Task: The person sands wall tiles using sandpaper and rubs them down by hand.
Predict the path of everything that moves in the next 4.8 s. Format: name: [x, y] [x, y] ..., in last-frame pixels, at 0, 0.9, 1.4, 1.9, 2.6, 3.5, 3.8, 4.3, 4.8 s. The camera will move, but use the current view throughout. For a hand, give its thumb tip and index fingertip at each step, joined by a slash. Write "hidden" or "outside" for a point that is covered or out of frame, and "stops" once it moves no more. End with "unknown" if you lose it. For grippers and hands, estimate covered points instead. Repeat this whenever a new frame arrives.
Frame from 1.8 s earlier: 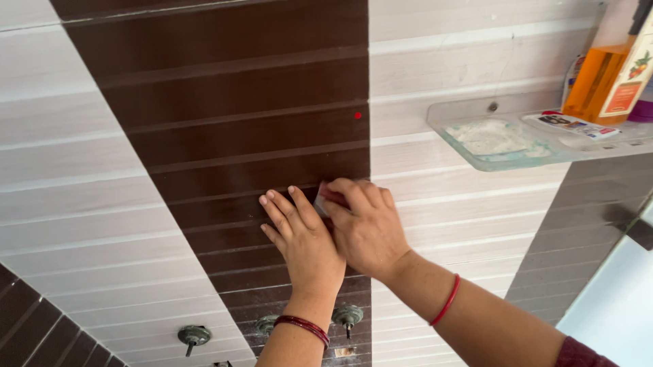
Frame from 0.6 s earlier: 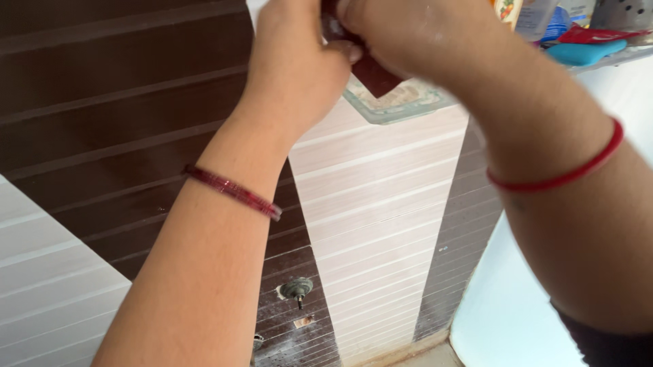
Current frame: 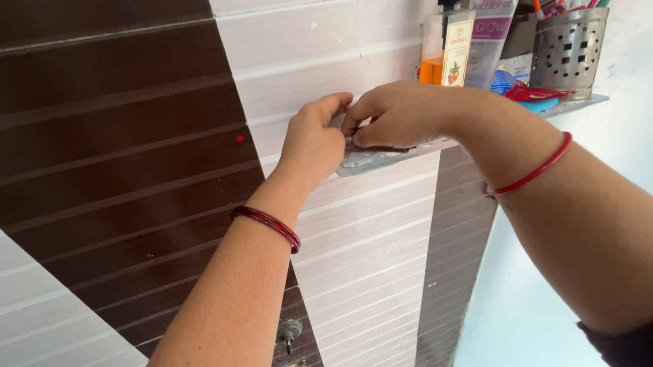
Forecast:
dark red sandpaper piece: [375, 148] [363, 150] [398, 141] [352, 145] [260, 169] [247, 199] [211, 229] [162, 172] [195, 253]
left hand: [336, 131]/[352, 98] [329, 137]/[347, 97] [324, 135]/[336, 101] [325, 131]/[331, 111] [223, 161]/[258, 142] [163, 233]/[155, 215] [116, 264]/[106, 255] [127, 289]/[125, 288] [142, 333]/[155, 327]
right hand: [355, 137]/[349, 143] [386, 174]/[366, 163] [364, 164]/[360, 149] [365, 158]/[343, 147] [268, 170]/[248, 168] [245, 222]/[213, 214] [212, 255]/[177, 243] [154, 211]/[118, 197] [199, 269]/[164, 262]

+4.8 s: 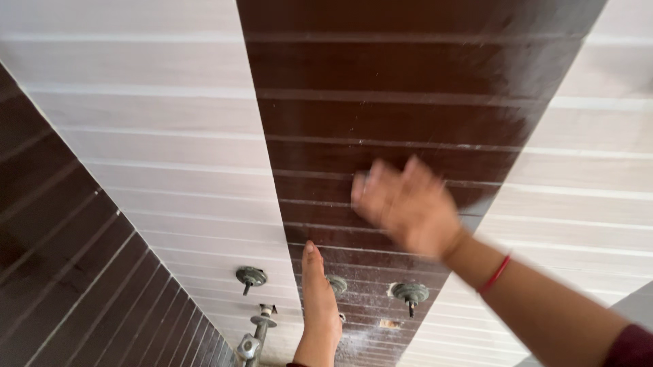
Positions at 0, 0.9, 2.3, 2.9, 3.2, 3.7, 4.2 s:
dark red sandpaper piece: [393, 189] [398, 134] hidden hidden hidden hidden hidden
left hand: [309, 248]/[309, 241] [319, 244]/[313, 240] [547, 206]/[470, 190] [491, 223]/[443, 213] [479, 242]/[466, 205] [533, 216]/[449, 202] outside
right hand: [388, 208]/[358, 186] [376, 171]/[366, 136] [506, 258]/[525, 224] [639, 206]/outside outside [523, 249]/[567, 217] [574, 219]/[613, 177]

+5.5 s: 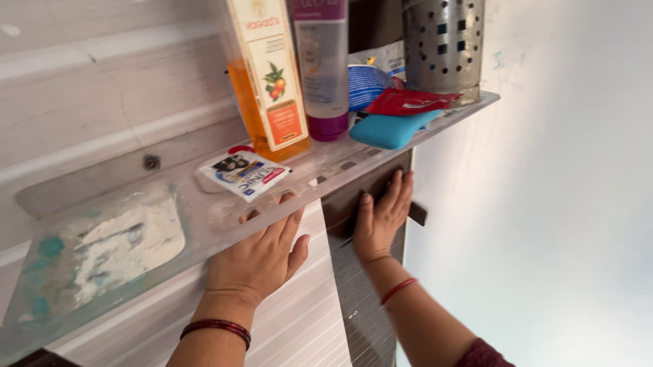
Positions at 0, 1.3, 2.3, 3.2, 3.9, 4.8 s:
left hand: [305, 243]/[296, 204] [301, 243]/[300, 200] [276, 290]/[268, 235] outside outside outside
right hand: [360, 200]/[396, 177] [362, 176]/[397, 149] [316, 215]/[331, 170] [113, 362]/[120, 310] outside outside

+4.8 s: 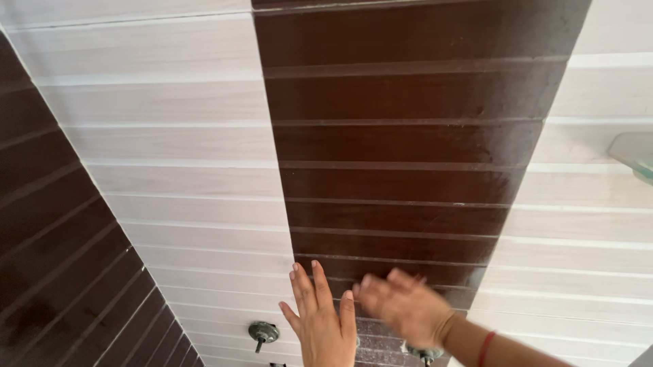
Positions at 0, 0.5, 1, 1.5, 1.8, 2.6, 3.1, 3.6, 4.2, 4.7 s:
dark red sandpaper piece: [396, 287] [320, 275] [305, 190] hidden hidden [357, 222] [189, 288] [310, 279] [367, 289] [416, 297]
left hand: [345, 289]/[309, 265] [285, 298]/[254, 257] [258, 297]/[220, 256] [258, 320]/[245, 263] [262, 322]/[254, 264] [199, 280]/[173, 249] [147, 279]/[136, 274] [213, 271]/[196, 272] [279, 280]/[240, 283] [305, 272]/[269, 280]
right hand: [384, 318]/[355, 299] [312, 303]/[282, 278] [274, 214]/[258, 178] [342, 222]/[335, 190] [401, 264]/[426, 229] [320, 220]/[364, 201] [186, 312]/[163, 287] [277, 283]/[323, 273] [299, 304]/[325, 276] [388, 293]/[443, 299]

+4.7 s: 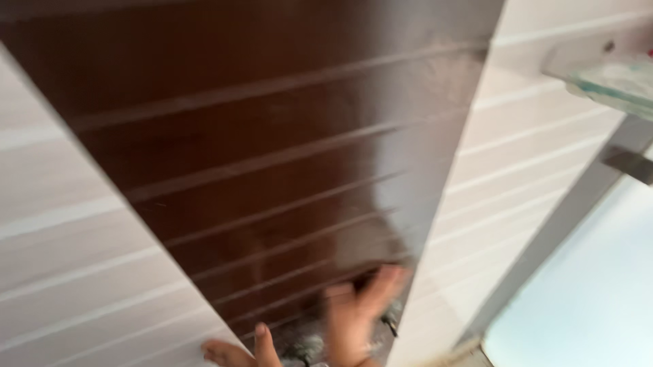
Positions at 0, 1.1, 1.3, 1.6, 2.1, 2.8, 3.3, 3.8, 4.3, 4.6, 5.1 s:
dark red sandpaper piece: [365, 280] hidden hidden hidden hidden [571, 205] [497, 240] [419, 279] [335, 319] [420, 237] [321, 278]
left hand: [236, 313]/[190, 343] [459, 237]/[442, 195] [473, 220]/[472, 178] [471, 218]/[474, 178] [468, 221]/[470, 181] [470, 220]/[475, 182] [459, 251]/[463, 207] [407, 295]/[412, 253] outside/[290, 319] outside/[224, 342] outside/[218, 335]
right hand: [337, 289]/[389, 270] [496, 200]/[531, 181] [480, 199]/[511, 162] [615, 130]/[652, 121] [635, 116]/outside [559, 200]/[586, 196] [507, 212]/[560, 184] [428, 286]/[433, 256] [324, 348]/[301, 321] [394, 255]/[424, 226] [313, 298]/[286, 291]

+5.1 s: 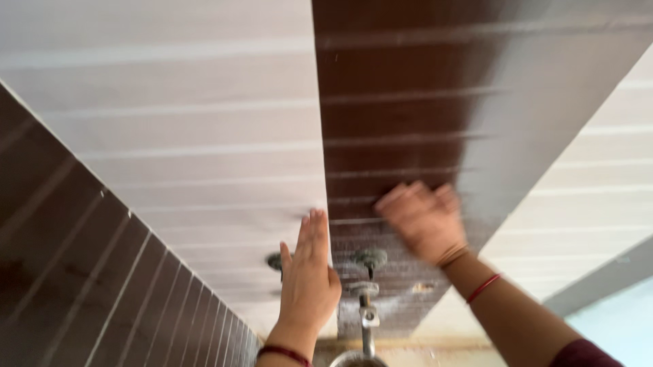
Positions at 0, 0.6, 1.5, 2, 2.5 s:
dark red sandpaper piece: [413, 202] [456, 180] [461, 203] [466, 207] [416, 247]
left hand: [322, 271]/[321, 213] [365, 280]/[360, 235] [383, 292]/[388, 246] [386, 290]/[382, 247] [406, 289]/[389, 255]
right hand: [399, 218]/[380, 201] [412, 205]/[442, 173] [430, 218]/[450, 190] [428, 230]/[435, 203] [397, 263]/[390, 244]

